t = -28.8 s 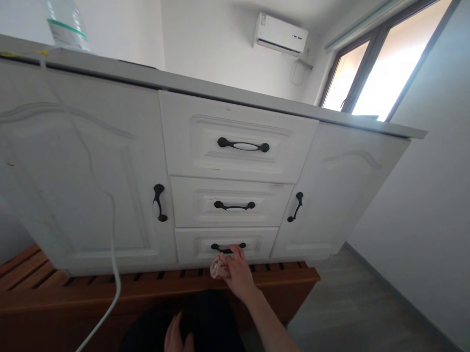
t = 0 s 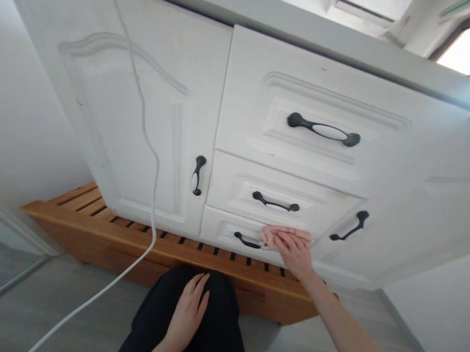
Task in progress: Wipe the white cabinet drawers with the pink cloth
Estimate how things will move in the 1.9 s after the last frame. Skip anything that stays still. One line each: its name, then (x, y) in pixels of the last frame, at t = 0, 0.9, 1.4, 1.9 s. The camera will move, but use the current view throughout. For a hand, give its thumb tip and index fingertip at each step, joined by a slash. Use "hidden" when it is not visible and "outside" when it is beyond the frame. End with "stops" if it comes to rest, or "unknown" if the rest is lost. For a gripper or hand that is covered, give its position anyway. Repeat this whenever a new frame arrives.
pink cloth: (279, 238) (204, 218) (276, 251) (227, 238)
right hand: (282, 245)/(272, 238) (202, 228)/(190, 218) (285, 260)/(272, 249) (240, 244)/(229, 232)

